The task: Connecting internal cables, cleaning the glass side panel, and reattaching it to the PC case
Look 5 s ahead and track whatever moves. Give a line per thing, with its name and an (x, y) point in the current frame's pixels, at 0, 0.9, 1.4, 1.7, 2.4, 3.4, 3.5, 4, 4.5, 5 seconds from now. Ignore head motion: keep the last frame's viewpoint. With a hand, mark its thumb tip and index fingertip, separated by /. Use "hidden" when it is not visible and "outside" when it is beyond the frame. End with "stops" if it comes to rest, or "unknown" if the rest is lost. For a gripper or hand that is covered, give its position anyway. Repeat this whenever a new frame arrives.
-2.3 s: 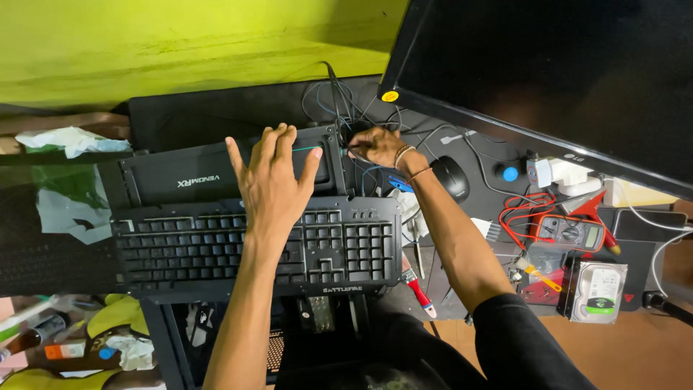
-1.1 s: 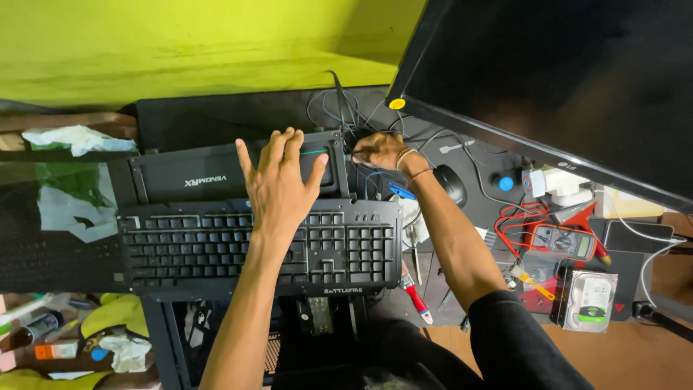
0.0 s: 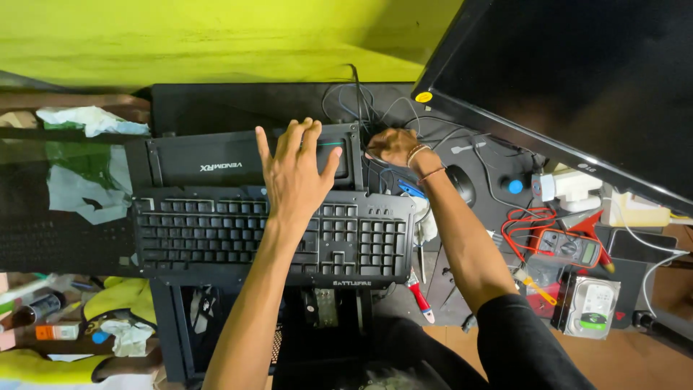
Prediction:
black power cable: (372, 152) (374, 149) (392, 152) (397, 131) hidden hidden hidden hidden hidden hidden
black USB cable: hidden hidden hidden hidden (395, 279) (376, 300) (376, 301) (378, 304) (399, 283) (396, 287)
left hand: (338, 149)/(318, 126) (336, 148)/(317, 127) (345, 147)/(320, 126) (339, 147)/(318, 127) (392, 295)/(385, 267) outside outside outside stops
right hand: (376, 154)/(374, 150) (376, 155)/(372, 156) (396, 156)/(390, 158) (394, 141)/(394, 133) (405, 288)/(398, 283) (375, 305)/(377, 299) (375, 304)/(377, 301) (379, 309)/(380, 301) (395, 301)/(397, 280) (375, 296)/(374, 290)

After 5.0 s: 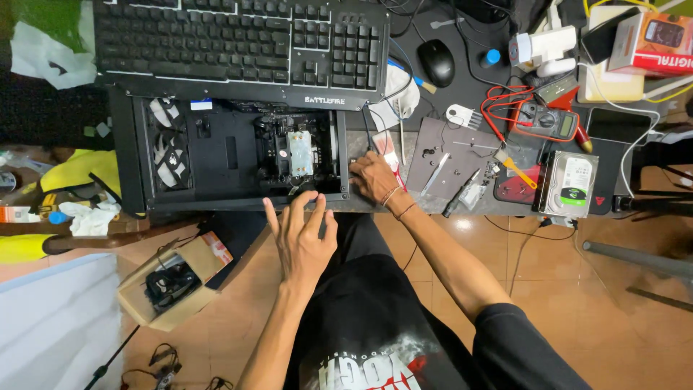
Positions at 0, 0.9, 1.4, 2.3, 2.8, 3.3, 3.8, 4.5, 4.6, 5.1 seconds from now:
black Rexus Battlefire keyboard: (240, 47) (240, 47) (246, 52) (239, 48) (229, 15) (231, 12) (234, 14) (231, 18) (235, 23) (300, 60)
black USB cable: (374, 158) (370, 174) stops
black USB cable: (356, 170) (375, 126) (362, 160) stops
left hand: (328, 211)/(323, 200) (327, 207)/(322, 198) (323, 206)/(319, 197) (295, 106)/(301, 46) (298, 77)/(292, 19) (299, 71)/(292, 17) (299, 72)/(291, 19) (295, 74)/(293, 23) (294, 76)/(294, 28) (343, 116)/(353, 78)
right hand: (353, 180)/(352, 173) (369, 132)/(367, 119) (366, 120)/(372, 106) (364, 119)/(368, 109) (358, 116)/(369, 108) (351, 112)/(357, 108) (348, 115)/(359, 112) (382, 67)/(377, 63) (386, 24)/(378, 42) (445, 33)/(421, 64)

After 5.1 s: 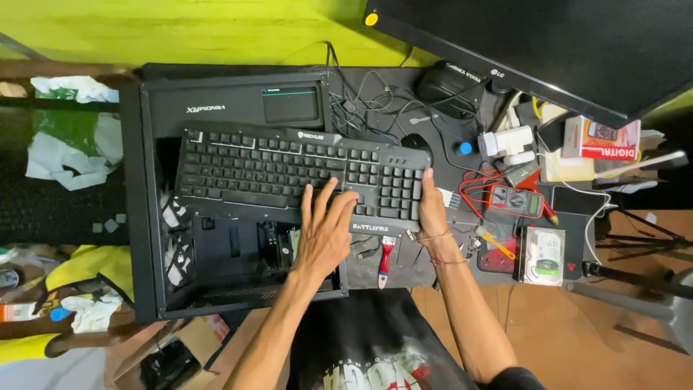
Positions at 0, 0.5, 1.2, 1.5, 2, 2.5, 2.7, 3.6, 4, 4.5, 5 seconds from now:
black Rexus Battlefire keyboard: (303, 179) (414, 173) (447, 132) (425, 122) (410, 117) (416, 118) (413, 130) stops
left hand: (344, 230)/(352, 203) (418, 266)/(440, 247) (421, 269)/(433, 246) (411, 255)/(415, 234) (424, 252)/(426, 232) (432, 243)/(424, 248) (454, 231)/(458, 217) (269, 233)/(267, 232) (215, 242)/(221, 245) (101, 261)/(108, 252) (19, 239)/(31, 237)
right hand: (427, 165)/(408, 183) (536, 248)/(500, 231) (545, 174)/(525, 176) (522, 150)/(506, 160) (510, 142)/(509, 155) (498, 158)/(503, 152) (444, 188)/(417, 191) (290, 222)/(269, 222) (248, 230)/(246, 211) (148, 190)/(151, 201) (10, 130)/(12, 124)

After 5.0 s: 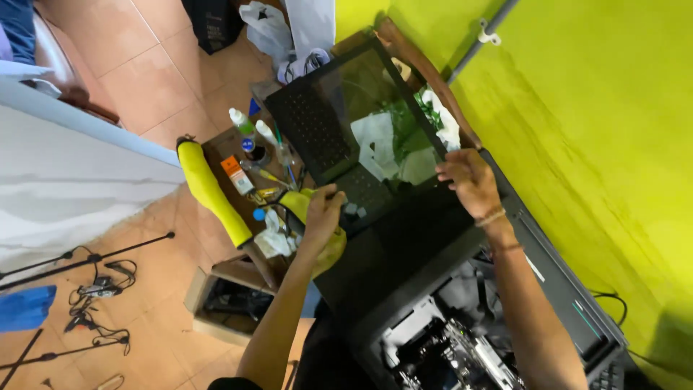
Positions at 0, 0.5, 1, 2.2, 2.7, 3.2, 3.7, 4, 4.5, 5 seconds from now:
black-framed glass side panel: (363, 135) (362, 135) (364, 136) (383, 141) (420, 158) (511, 256) (579, 376) outside outside outside
left hand: (340, 192)/(335, 187) (323, 165)/(307, 167) (314, 157)/(305, 165) (309, 167)/(310, 169) (327, 185)/(332, 178) (405, 242)/(409, 233) (463, 333)/(468, 324) (499, 387)/(506, 379) outside outside
right hand: (450, 167)/(447, 158) (432, 113)/(433, 114) (421, 114)/(425, 112) (452, 107)/(456, 110) (532, 141)/(534, 141) (672, 344)/(662, 335) outside outside outside outside

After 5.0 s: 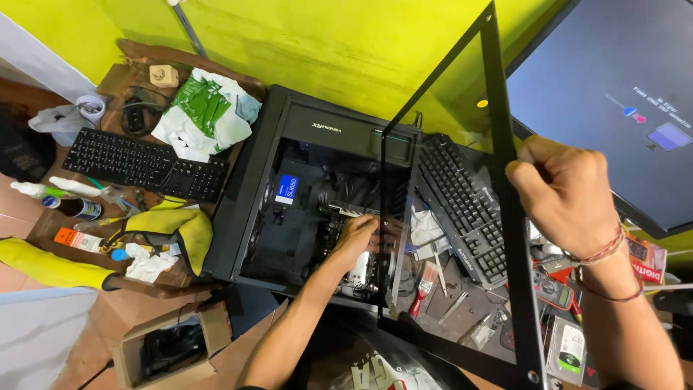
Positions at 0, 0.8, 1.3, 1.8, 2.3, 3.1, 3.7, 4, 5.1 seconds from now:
black-framed glass side panel: (446, 200) (437, 200) (451, 212) (448, 208) (434, 203) (404, 212) (349, 208) (338, 208) (354, 215)
left hand: (377, 222)/(384, 223) (381, 210)/(385, 219) (522, 133)/(488, 168) (501, 144)/(474, 161) (490, 137)/(466, 170) (422, 134)/(398, 177) (303, 123)/(285, 173) (266, 127)/(251, 167) (274, 173)/(282, 193)
right hand: (521, 167)/(539, 188) (503, 172)/(522, 190) (505, 171)/(521, 191) (495, 175)/(496, 193) (444, 165)/(435, 171) (404, 188)/(384, 200) (404, 186)/(391, 200) (419, 184)/(411, 198) (436, 202)/(436, 213)

